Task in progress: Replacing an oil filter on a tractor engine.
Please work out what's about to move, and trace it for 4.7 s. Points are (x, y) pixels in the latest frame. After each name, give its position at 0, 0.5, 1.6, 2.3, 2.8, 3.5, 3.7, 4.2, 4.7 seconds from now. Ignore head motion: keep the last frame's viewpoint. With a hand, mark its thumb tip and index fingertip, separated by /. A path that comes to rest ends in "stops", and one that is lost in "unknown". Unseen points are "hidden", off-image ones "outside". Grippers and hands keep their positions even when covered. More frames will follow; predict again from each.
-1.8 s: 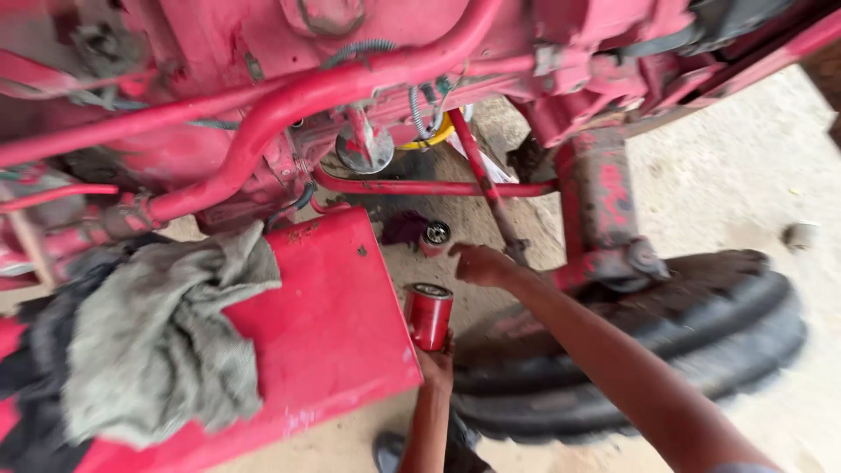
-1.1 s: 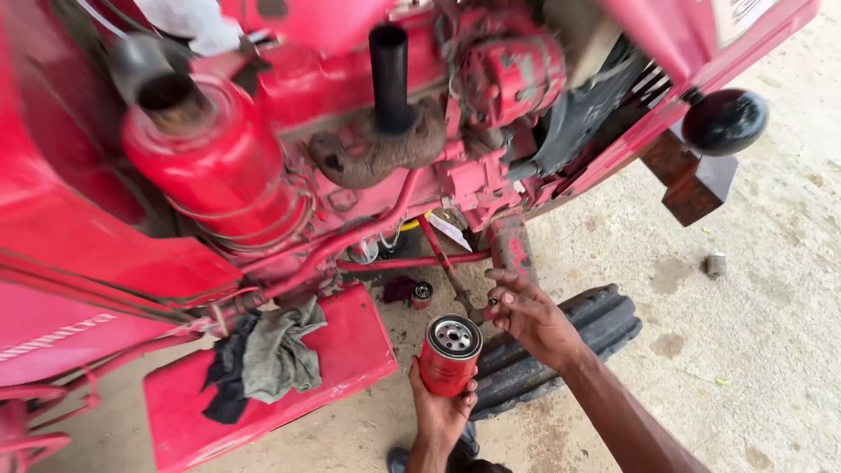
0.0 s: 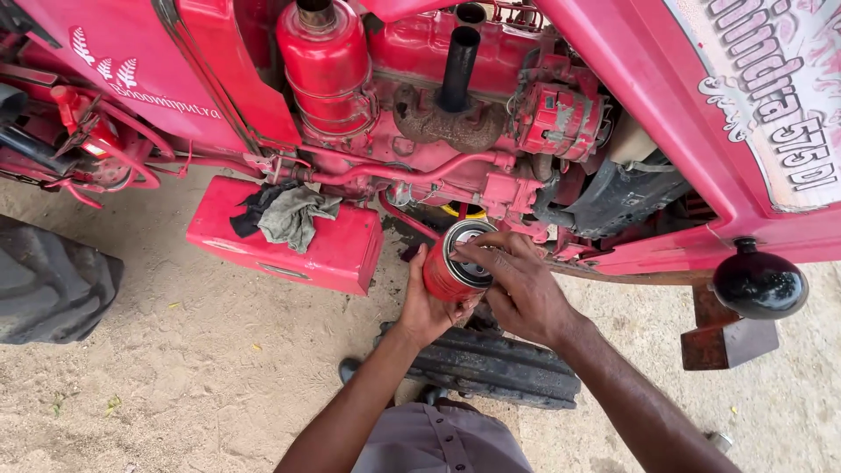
red oil filter: (457, 261) (454, 255) (459, 278) (452, 264) (449, 277) (443, 261) (450, 255) (448, 251) (456, 257)
left hand: (415, 244)/(474, 263) (406, 241)/(464, 253) (416, 253)/(473, 271) (403, 253)/(459, 262) (405, 245)/(457, 248) (394, 230)/(452, 225) (399, 232)/(451, 230) (399, 232)/(449, 231) (412, 234)/(459, 238)
right hand: (501, 284)/(465, 241) (520, 273)/(488, 227) (505, 289)/(465, 252) (509, 306)/(475, 280) (503, 292)/(471, 266) (477, 326)/(445, 311) (499, 296)/(473, 274) (502, 303)/(468, 277) (494, 294)/(456, 254)

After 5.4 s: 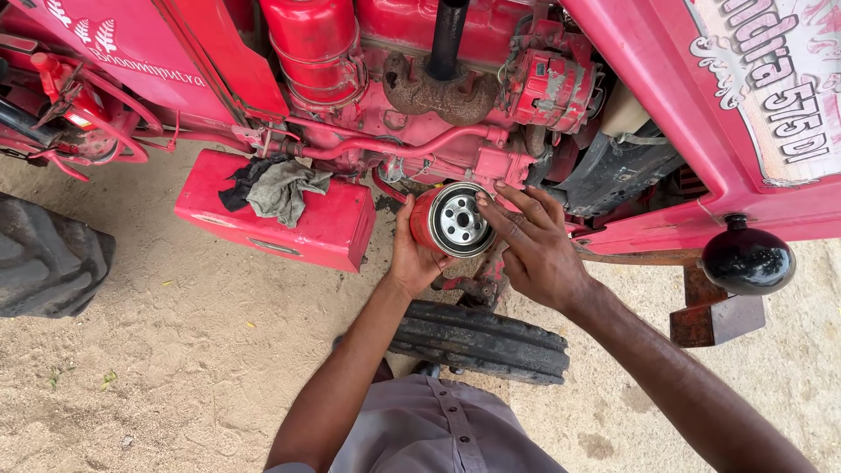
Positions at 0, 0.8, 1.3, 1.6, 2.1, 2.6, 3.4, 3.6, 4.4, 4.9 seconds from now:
red oil filter: (453, 218) (455, 224) (390, 228) (296, 259) (246, 221) (275, 208) (321, 232) (303, 218) (266, 191) (257, 176)
grey-green rag: (285, 191) (285, 191) (285, 191) (285, 191) (292, 192) (295, 164) (300, 201) (332, 198) (326, 201) (332, 225)
left hand: (403, 198)/(453, 203) (407, 201)/(454, 208) (338, 225)/(392, 224) (259, 263)/(305, 251) (208, 224)/(244, 211) (235, 197)/(269, 204) (292, 212)/(317, 233) (274, 196)/(304, 216) (232, 179)/(267, 190) (220, 178)/(265, 171)
right hand: (515, 245)/(481, 206) (495, 247)/(461, 208) (457, 250)/(430, 216) (339, 216)/(335, 206) (297, 193)/(299, 188) (295, 161)/(291, 152) (303, 198)/(299, 193) (314, 191)/(311, 187) (287, 169)/(287, 169) (328, 226)/(313, 214)

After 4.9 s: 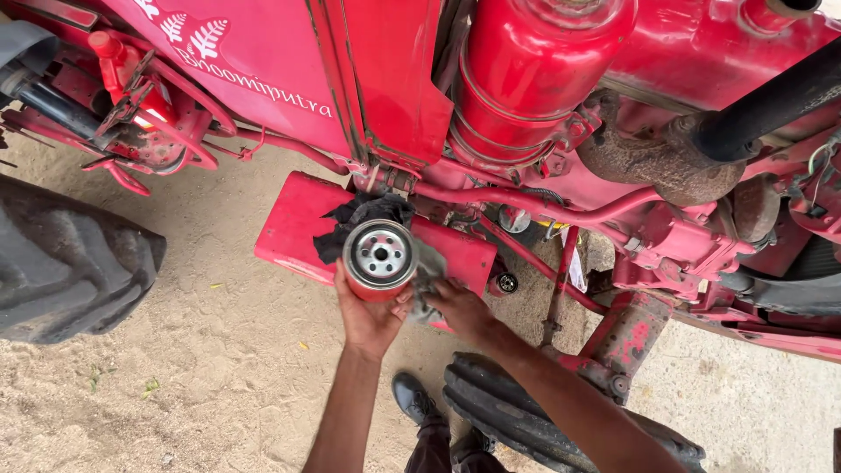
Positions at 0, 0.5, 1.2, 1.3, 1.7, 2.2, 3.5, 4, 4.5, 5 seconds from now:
red oil filter: (380, 261) (422, 277) (572, 329) (577, 331) (546, 310) (527, 267) (527, 242) stops
grey-green rag: (426, 282) (457, 276) (442, 256) stops
left hand: (333, 261)/(390, 253) (377, 269)/(440, 270) (525, 336)/(555, 323) (547, 342)/(557, 322) (556, 323)/(537, 287) (527, 284)/(508, 257) (508, 249)/(511, 233) stops
right hand: (438, 305)/(422, 288) (463, 290)/(452, 260) (557, 354)/(583, 314) (572, 346)/(587, 312) (561, 310)/(553, 293) (523, 271)/(534, 250) (525, 256)/(539, 231) stops

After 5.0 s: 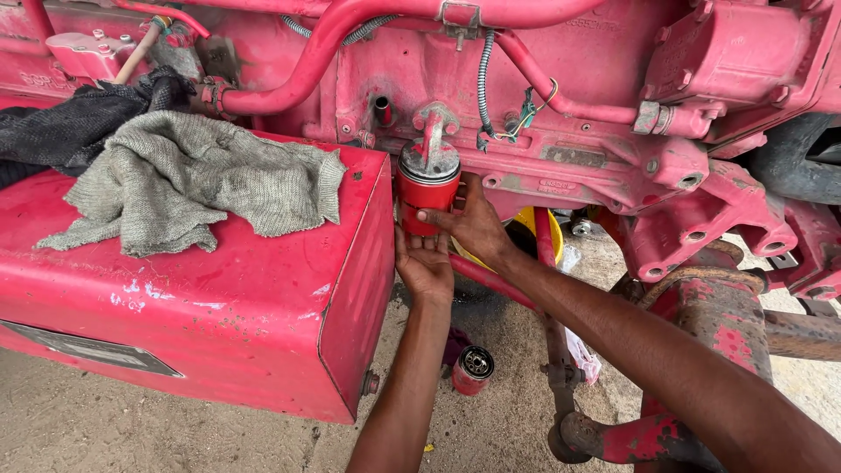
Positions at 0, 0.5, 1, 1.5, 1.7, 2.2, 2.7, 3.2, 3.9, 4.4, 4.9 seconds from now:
left hand: (398, 230)/(407, 211) (400, 229)/(406, 211) (405, 230)/(406, 213) (397, 230)/(404, 214) (395, 231)/(402, 214) (397, 229)/(404, 213) (404, 227)/(406, 213) (399, 223)/(421, 208) (396, 229)/(391, 208) (389, 224)/(416, 208) (383, 221)/(399, 199)
right hand: (422, 213)/(451, 175) (423, 213)/(456, 175) (425, 208)/(460, 167) (427, 209)/(458, 168) (430, 210)/(455, 162) (426, 216)/(460, 165) (425, 216)/(454, 164) (428, 214)/(445, 164) (428, 220)/(444, 169) (431, 214)/(446, 166) (429, 206)/(450, 155)

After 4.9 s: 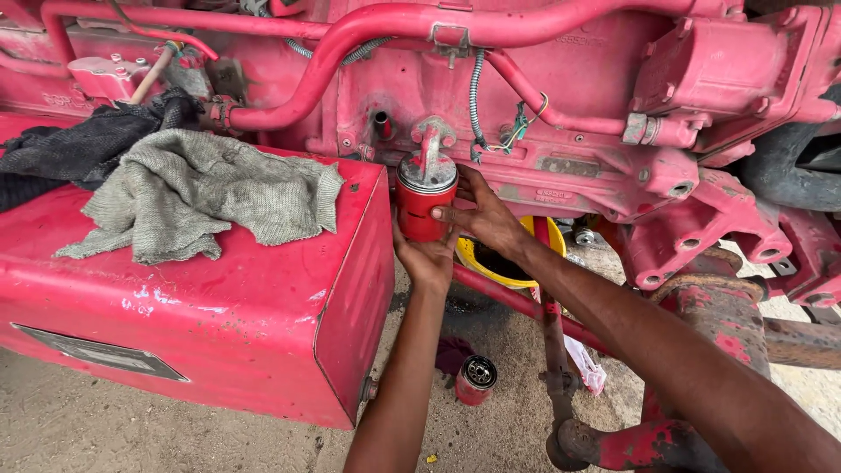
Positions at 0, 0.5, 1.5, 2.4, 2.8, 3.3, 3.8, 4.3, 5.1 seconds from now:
red oil filter: (426, 201) (425, 200) (430, 194) (421, 204) (422, 206) (407, 207) (410, 207) (425, 213) (415, 205)
grey-green rag: (206, 192) (206, 192) (206, 192) (206, 192) (206, 192) (206, 192) (206, 192) (206, 192) (208, 107)
left hand: (390, 227)/(406, 206) (395, 228)/(405, 207) (390, 214)/(394, 193) (395, 220)/(404, 197) (396, 217)/(412, 196) (381, 220)/(398, 196) (389, 224)/(405, 203) (403, 230)/(406, 213) (452, 249)/(462, 242)
right hand: (434, 212)/(455, 162) (430, 216)/(446, 166) (423, 217)/(447, 171) (413, 212)/(447, 175) (407, 216)/(446, 185) (396, 223)/(431, 186) (395, 230)/(429, 193) (412, 225)/(442, 194) (288, 100)/(303, 107)

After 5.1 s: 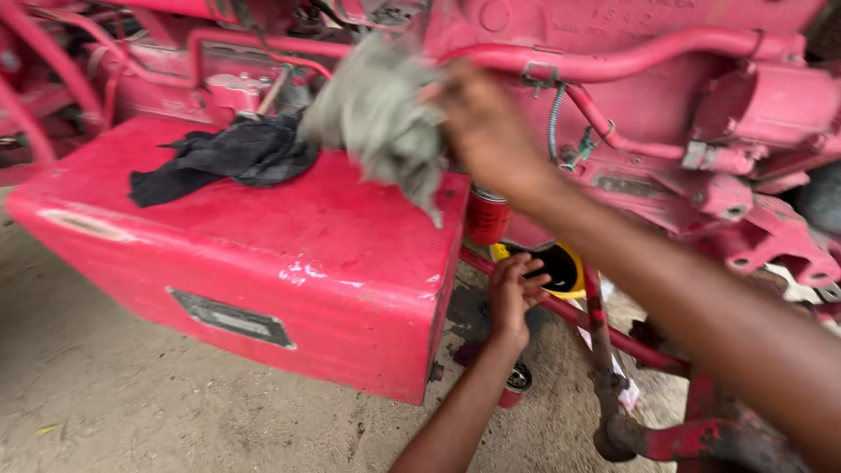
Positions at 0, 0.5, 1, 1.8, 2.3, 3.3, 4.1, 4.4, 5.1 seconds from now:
grey-green rag: (378, 118) (523, 191) (530, 193) (564, 202) (494, 200) hidden (551, 281) (555, 311) (500, 313)
left hand: (521, 262)/(530, 256) (502, 270)/(508, 264) (494, 273)/(501, 265) (499, 279)/(504, 271) (490, 287)/(493, 275) (489, 289)/(493, 280) (508, 283)/(521, 285) (523, 280)/(527, 270) (519, 280)/(508, 273)
right hand: (427, 116)/(431, 123) (520, 212)/(516, 186) (517, 235)/(502, 195) (540, 238)/(533, 195) (482, 256)/(481, 250) (554, 208)/(535, 200) (577, 248)/(568, 242) (587, 304)/(569, 289) (522, 341)/(506, 316)

